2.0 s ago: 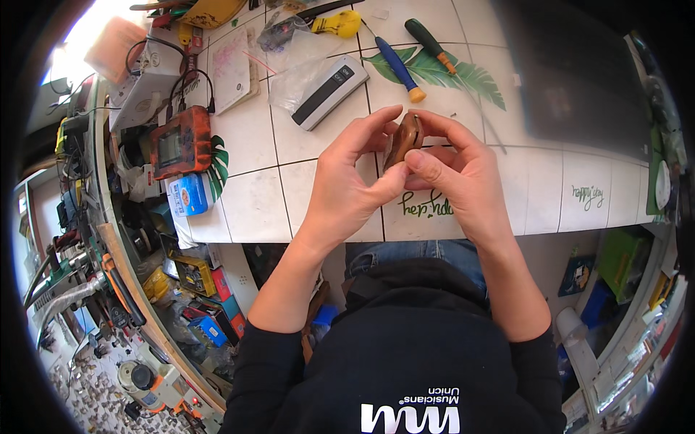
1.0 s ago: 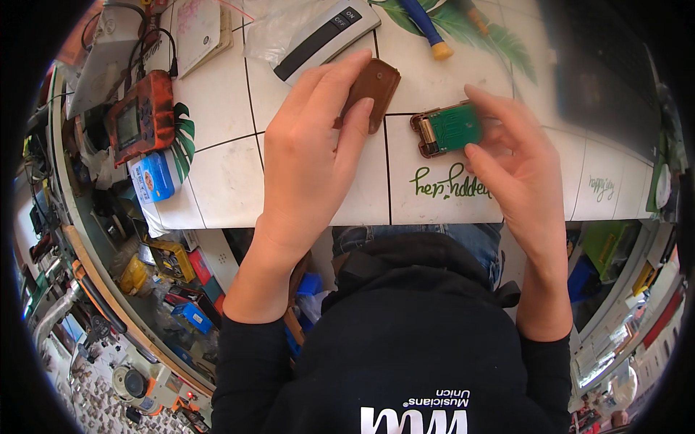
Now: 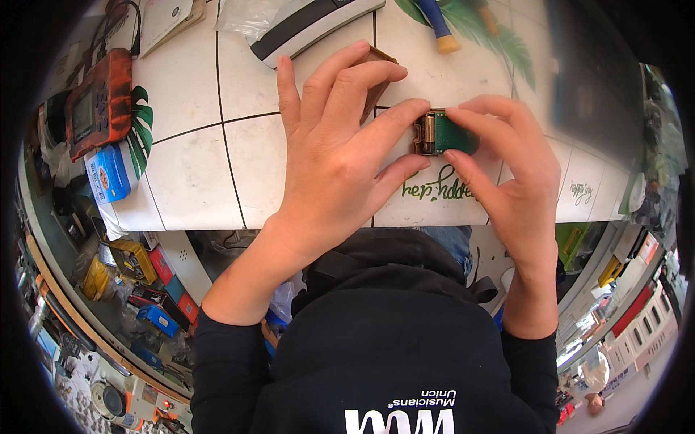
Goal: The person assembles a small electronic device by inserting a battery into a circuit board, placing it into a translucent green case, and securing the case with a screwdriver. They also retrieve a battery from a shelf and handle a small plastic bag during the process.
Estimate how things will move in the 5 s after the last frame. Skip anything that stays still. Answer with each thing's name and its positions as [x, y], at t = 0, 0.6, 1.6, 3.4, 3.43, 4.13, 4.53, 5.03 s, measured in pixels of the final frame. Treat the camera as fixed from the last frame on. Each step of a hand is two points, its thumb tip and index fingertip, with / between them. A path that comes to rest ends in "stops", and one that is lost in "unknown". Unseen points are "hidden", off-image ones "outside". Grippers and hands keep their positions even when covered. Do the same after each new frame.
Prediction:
black and gold battery: [428, 131] [430, 131] [435, 134] [534, 53] stops
left hand: [406, 159]/[424, 112] [408, 154]/[427, 112] [409, 153]/[426, 112] [267, 171]/[242, 133] [264, 172]/[239, 136] [259, 183]/[244, 157] stops
right hand: [454, 160]/[459, 121] [467, 153]/[453, 119] [459, 165]/[454, 129] unknown

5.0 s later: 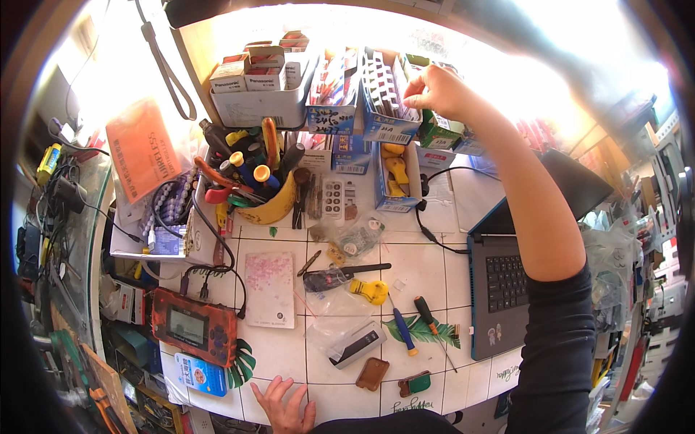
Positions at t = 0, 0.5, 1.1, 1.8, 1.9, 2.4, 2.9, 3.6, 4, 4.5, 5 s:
battery blister card: hidden hidden hidden hidden hidden hidden hidden hidden [390, 78] [394, 91] [407, 80]
right hand: [406, 105]/[410, 99] [394, 109]/[407, 102] [400, 104]/[398, 101] [412, 96]/[410, 95] [404, 95]/[413, 92] [408, 104]/[396, 82] [385, 113]/[399, 103] [401, 110]/[393, 87] [375, 98]/[388, 103] [395, 87]/[407, 96] [429, 73]/[421, 84]

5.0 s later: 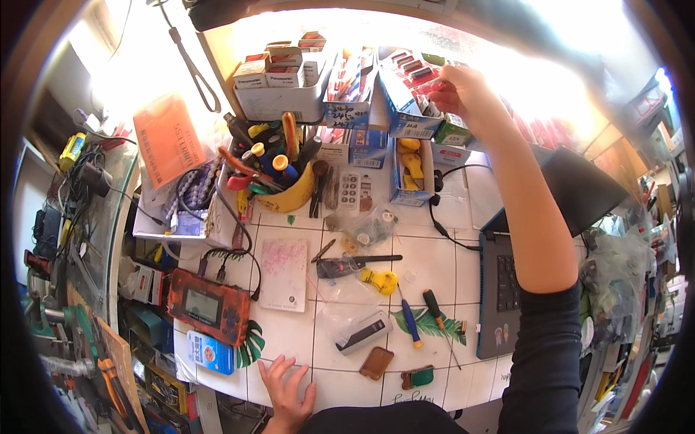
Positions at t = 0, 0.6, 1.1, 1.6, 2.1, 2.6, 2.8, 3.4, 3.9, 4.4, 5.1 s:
battery blister card: [418, 78] [393, 351] [424, 390] [423, 397] [455, 347] [465, 364] [446, 376] [452, 367] [456, 371] [463, 390] [473, 370]
left hand: [311, 386]/[304, 370] [407, 357]/[410, 336] [449, 395]/[449, 371] [430, 408]/[436, 381] [453, 379]/[439, 373] [454, 377]/[443, 367] [465, 386]/[453, 350] [446, 381]/[444, 364] [457, 386]/[455, 365] [451, 397]/[457, 388] [457, 380]/[476, 356]
right hand: [438, 71]/[431, 81] [472, 364]/[444, 334] [473, 384]/[452, 370] [473, 380]/[440, 389] [478, 368]/[462, 357] [485, 356]/[459, 360] [482, 361]/[459, 361] [471, 372]/[462, 362] [480, 373]/[476, 361] [483, 391]/[471, 380] [477, 380]/[476, 366]

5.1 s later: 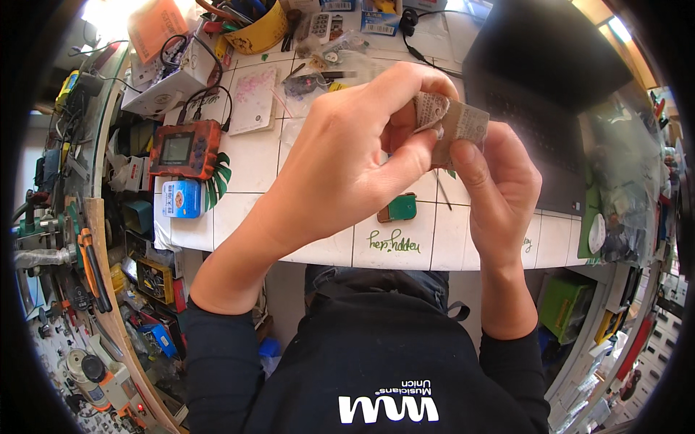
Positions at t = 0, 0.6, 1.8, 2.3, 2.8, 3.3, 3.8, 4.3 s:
battery blister card: [445, 127] [452, 139] [450, 162] [460, 164] [442, 148] [437, 136] [437, 70] [410, 15]
left hand: [425, 141]/[443, 101] [422, 137]/[448, 120] [432, 160]/[453, 151] [446, 170]/[455, 165] [434, 163]/[433, 162] [432, 145]/[441, 144] [419, 70]/[412, 81] [388, 19]/[396, 24]
right hand: [454, 142]/[450, 127] [454, 166]/[446, 144] [459, 157]/[466, 146] [486, 148]/[464, 147] [470, 131]/[446, 134] [451, 106]/[431, 98] [453, 142]/[462, 113] [564, 97]/[539, 87]

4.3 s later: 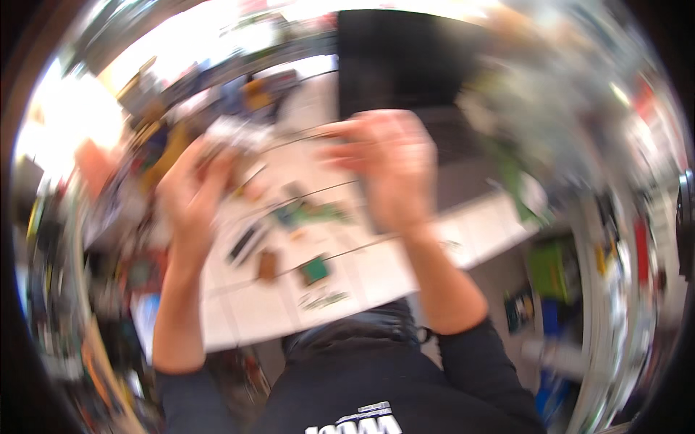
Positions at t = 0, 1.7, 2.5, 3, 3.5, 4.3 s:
remote body with green circuit board: [314, 271] [314, 271] [317, 272] [333, 266] [342, 265] [338, 266]
black, red and silver battery: hidden hidden [345, 267] [367, 267] [376, 272] [361, 259]
left hand: [221, 152]/[233, 148] [234, 277]/[227, 260] [320, 291]/[302, 273] [321, 287]/[324, 285] [342, 280]/[344, 251] [339, 283]/[339, 256]
right hand: [374, 118]/[354, 125] [239, 85]/[245, 82] [352, 259]/[338, 256] [369, 272]/[366, 259] [378, 268]/[378, 253] [366, 257]/[364, 248]

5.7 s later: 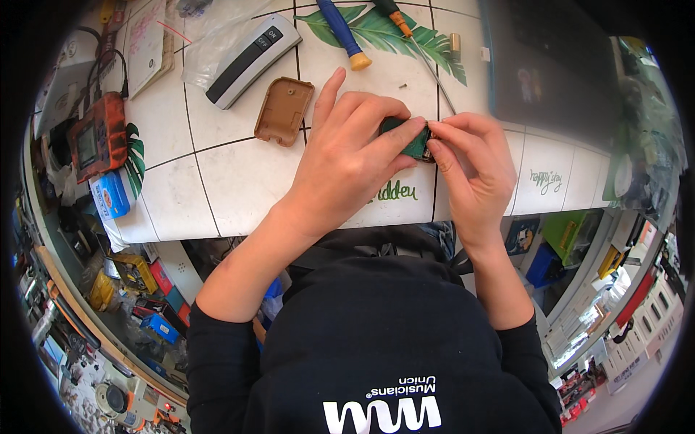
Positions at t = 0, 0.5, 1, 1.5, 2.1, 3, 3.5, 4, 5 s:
brown plastic remote cover: [285, 111] [285, 111] [285, 111] [285, 104] [316, 113] [375, 114] [384, 131] [336, 124] [336, 62]
remote body with green circuit board: [407, 139] [408, 137] [419, 150] [391, 172] [408, 138] [405, 125] [394, 143] [377, 128] hidden
black, red and silver battery: [430, 146] [433, 137] [432, 151] [419, 185] [401, 159] [383, 156] hidden hidden hidden
left hand: [402, 163]/[427, 123] [402, 162]/[426, 122] [405, 170]/[432, 118] [318, 143]/[288, 94] [338, 133]/[303, 83] [372, 152]/[344, 84] [379, 168]/[361, 107] [336, 155]/[319, 102] [356, 103]/[343, 57]
right hand: [432, 143]/[438, 124] [429, 148]/[440, 124] [462, 136]/[462, 106] [435, 138]/[376, 163] [439, 137]/[385, 112] [418, 135]/[378, 102] [409, 147]/[379, 108] [358, 149]/[340, 114] [338, 79]/[329, 56]

